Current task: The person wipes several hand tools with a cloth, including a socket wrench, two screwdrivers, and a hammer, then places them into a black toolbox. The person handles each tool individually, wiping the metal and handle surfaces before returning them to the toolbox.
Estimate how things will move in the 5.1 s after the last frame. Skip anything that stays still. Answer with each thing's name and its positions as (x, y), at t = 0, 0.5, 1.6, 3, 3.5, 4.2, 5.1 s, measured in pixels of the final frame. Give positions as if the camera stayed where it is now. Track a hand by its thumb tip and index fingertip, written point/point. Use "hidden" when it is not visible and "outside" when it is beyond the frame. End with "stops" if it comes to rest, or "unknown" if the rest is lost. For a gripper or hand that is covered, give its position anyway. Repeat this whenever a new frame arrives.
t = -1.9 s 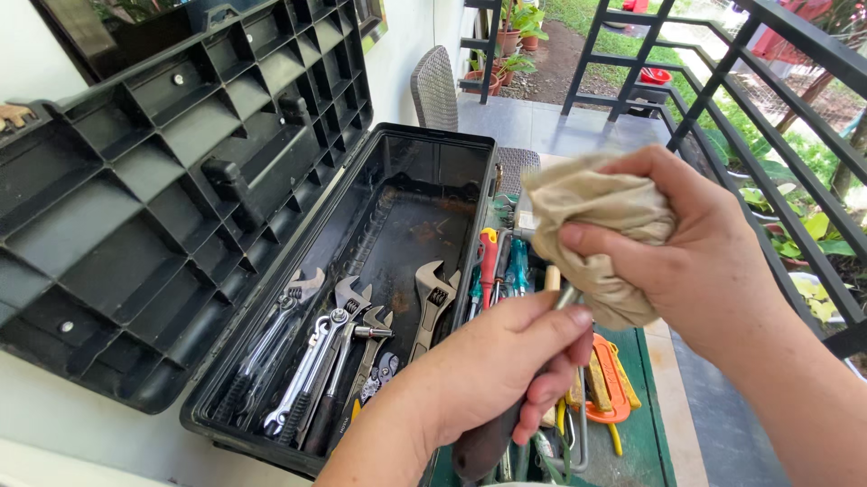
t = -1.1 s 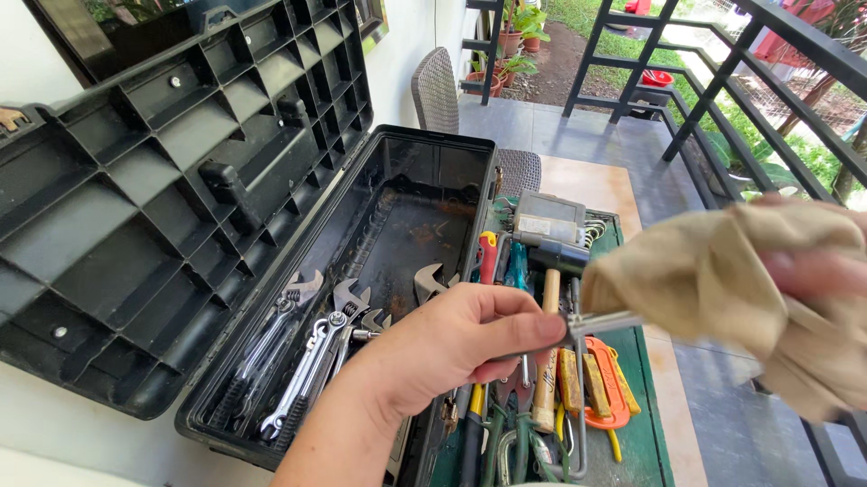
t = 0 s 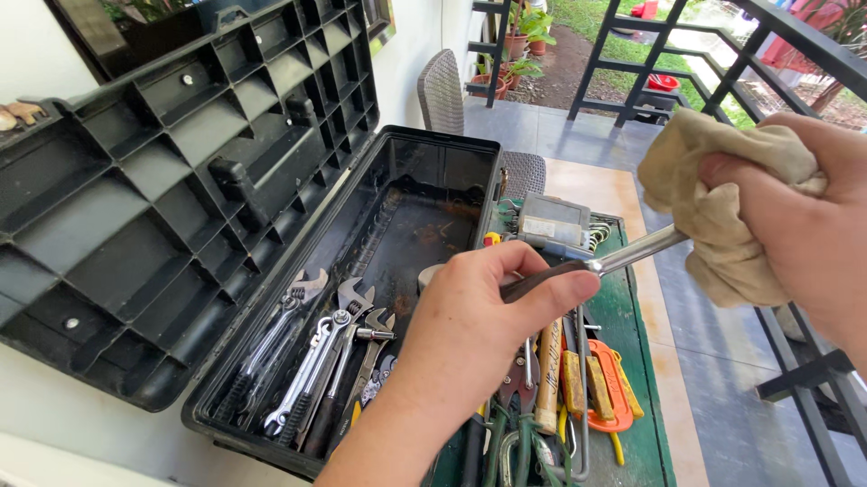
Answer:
beige cloth: (725, 203) (728, 274) (679, 204) (685, 119) (734, 140) (734, 260) (727, 267)
ratchet socket wrench with dark handle: (612, 261) (570, 307) (628, 240) (604, 228) (640, 237) (598, 274) (585, 266)
left hand: (583, 290)/(547, 313) (535, 311)/(521, 328) (569, 246)/(594, 341) (604, 256)/(596, 319) (612, 281)/(600, 331) (561, 303)/(515, 316) (548, 299)/(511, 320)
right hand: (710, 171)/(712, 189) (726, 255)/(671, 269) (648, 146)/(599, 149) (717, 129)/(704, 74) (791, 62)/(738, 56) (721, 185)/(701, 186) (704, 169)/(682, 168)

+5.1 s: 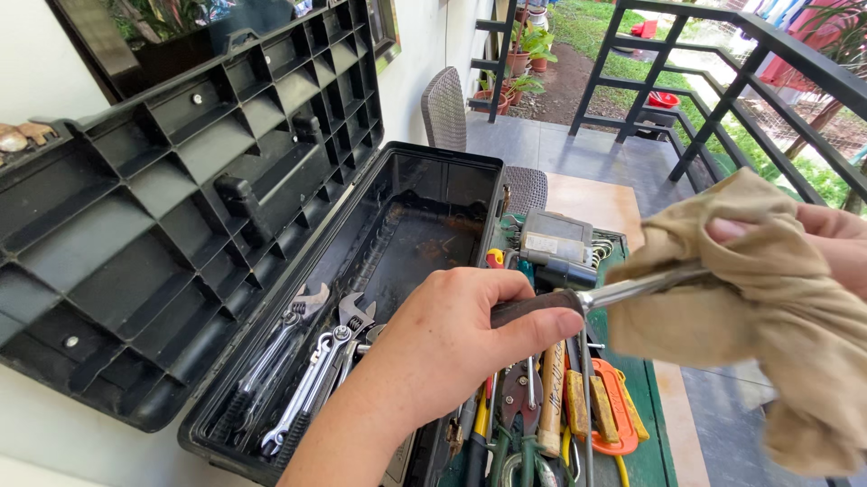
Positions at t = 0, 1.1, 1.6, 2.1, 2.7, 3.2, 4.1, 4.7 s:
beige cloth: (745, 298) (708, 259) (618, 266) (610, 235) (634, 281) (684, 310) (712, 326) (756, 319)
ratchet socket wrench with dark handle: (603, 295) (562, 215) (546, 237) (591, 265) (461, 280) (286, 331) (291, 341) (279, 363)
left hand: (567, 327)/(527, 346) (539, 247)/(503, 298) (539, 258)/(528, 278) (559, 269)/(592, 341) (446, 312)/(445, 320) (307, 357)/(300, 350) (298, 387)/(287, 379) (523, 248)/(520, 245)
right hand: (722, 200)/(699, 197) (716, 224)/(743, 213) (662, 200)/(598, 215) (605, 229)/(553, 205) (640, 269)/(610, 256) (694, 291)/(661, 288) (722, 304)/(691, 306) (781, 297)/(740, 286)

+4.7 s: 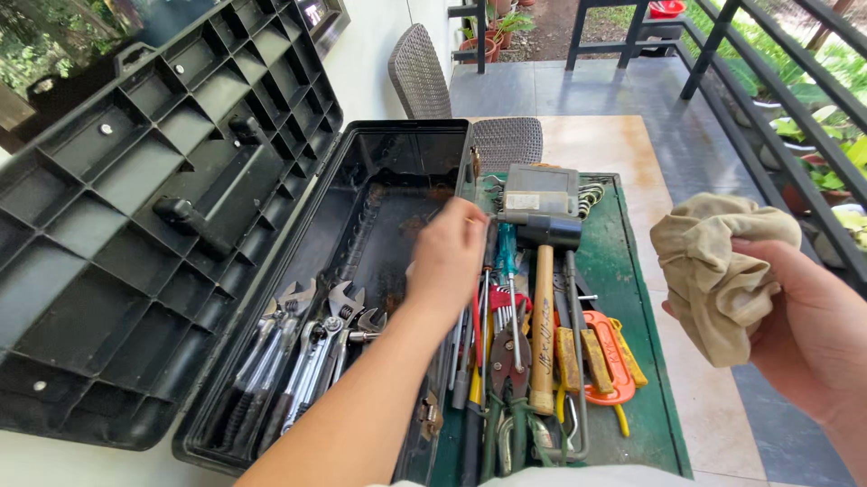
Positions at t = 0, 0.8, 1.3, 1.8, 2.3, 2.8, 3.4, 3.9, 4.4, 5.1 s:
beige cloth: (718, 271) (806, 346) (625, 288) (616, 297) (603, 246) (622, 273) outside (767, 128) (757, 137) (625, 227)
large teal-handled screwdriver: (511, 281) (503, 270) (537, 318) (629, 206) (602, 214) (593, 188) (587, 229) (621, 264) (601, 275) (593, 237)
left hand: (471, 226)/(470, 223) (513, 288)/(520, 272) (546, 323)/(543, 296) (513, 287)/(545, 294) (572, 342)/(540, 263) (574, 339)/(546, 297) (557, 324)/(576, 327) (562, 312)/(592, 358) (542, 314)/(568, 363) (542, 281)/(580, 344)
right hand: (739, 245)/(701, 234) (849, 323)/(801, 316) (640, 343)/(628, 248) (631, 273)/(603, 258) (622, 238)/(582, 194) (627, 234)/(603, 216) (820, 91)/(727, 78) (796, 61)/(735, 78) (791, 78)/(762, 69) (642, 180)/(599, 188)

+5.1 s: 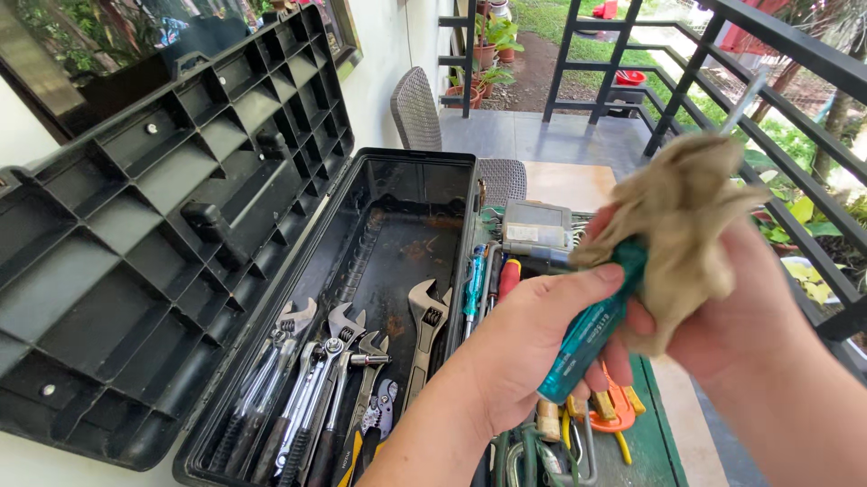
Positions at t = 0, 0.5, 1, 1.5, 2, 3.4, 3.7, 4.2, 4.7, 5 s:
beige cloth: (677, 230) (652, 243) (641, 251) (565, 308) (621, 331) (607, 341) (573, 363) (591, 356) (583, 330) (644, 346)
large teal-handled screwdriver: (643, 241) (634, 244) (631, 241) (513, 204) (540, 222) (536, 246) (505, 231) (494, 222) (482, 234) (500, 200)
left hand: (613, 272)/(641, 329) (599, 267)/(625, 330) (591, 261)/(610, 292) (474, 222)/(499, 197) (534, 222)/(565, 220) (532, 216)/(525, 220) (492, 198)/(488, 210) (481, 193)/(494, 198) (499, 213)/(502, 214) (543, 210)/(538, 196)
right hand: (696, 190)/(651, 199) (670, 212)/(635, 198) (655, 200)/(623, 200) (549, 296)/(524, 273) (583, 286)/(553, 288) (580, 327)/(553, 300) (537, 350)/(533, 311) (567, 329)/(557, 303) (574, 307)/(577, 248) (597, 274)/(572, 255)

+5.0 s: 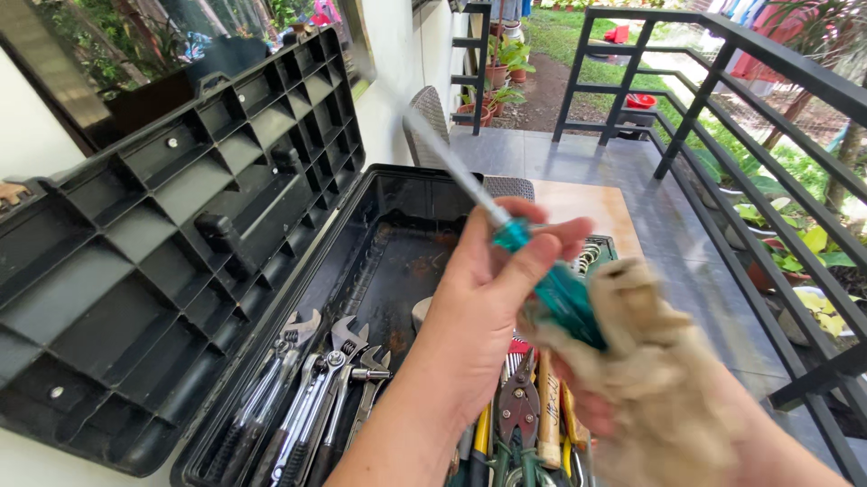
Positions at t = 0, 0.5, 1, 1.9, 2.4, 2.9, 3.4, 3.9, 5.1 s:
beige cloth: (643, 372) (627, 346) (596, 354) (633, 338) (624, 360) (607, 351) (591, 375) (617, 375) (597, 373)
large teal-handled screwdriver: (501, 223) (483, 220) (527, 241) (543, 232) (534, 229) (534, 221) (540, 229) (555, 232) (546, 231)
left hand: (543, 235)/(538, 220) (527, 225)/(524, 218) (558, 256)/(565, 246) (559, 245)/(595, 247) (560, 251)/(591, 243) (548, 247)/(574, 243) (551, 251)/(583, 260) (570, 272)/(594, 256) (561, 261)/(573, 259)
right hand: (596, 298)/(572, 278) (617, 305)/(603, 251) (594, 320)/(570, 287) (613, 290)/(577, 284) (588, 328)/(561, 329) (589, 300)/(560, 289) (570, 329)/(554, 330) (585, 342)/(568, 330) (581, 315)/(559, 305)

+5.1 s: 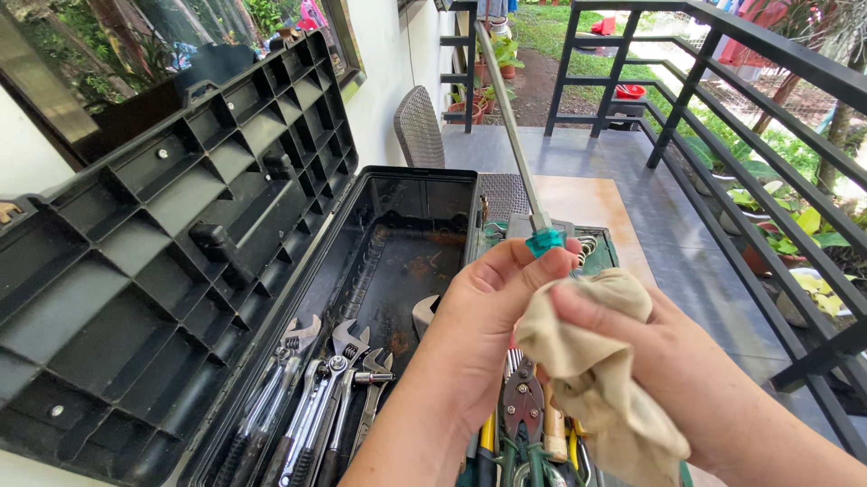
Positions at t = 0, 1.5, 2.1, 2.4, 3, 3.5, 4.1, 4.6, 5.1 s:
beige cloth: (596, 365) (610, 370) (613, 349) (665, 220) (764, 187) (701, 206) (754, 172) (613, 231) (641, 209)
large teal-handled screwdriver: (540, 226) (534, 231) (527, 227) (525, 268) (653, 274) (625, 264) (655, 247) (609, 231) (607, 217)
left hand: (556, 254)/(568, 252) (560, 262)/(579, 253) (544, 246)/(592, 256) (544, 260)/(572, 268) (655, 349)/(637, 352) (642, 327)/(604, 315) (603, 273)/(638, 322) (558, 248)/(568, 277) (555, 242)/(566, 286)
right hand: (579, 308)/(557, 299) (586, 316)/(569, 307) (593, 270)/(570, 265) (701, 173)/(622, 186) (789, 118)/(737, 141) (722, 177)/(669, 155) (783, 127)/(705, 126) (594, 251)/(581, 227) (651, 212)/(628, 189)

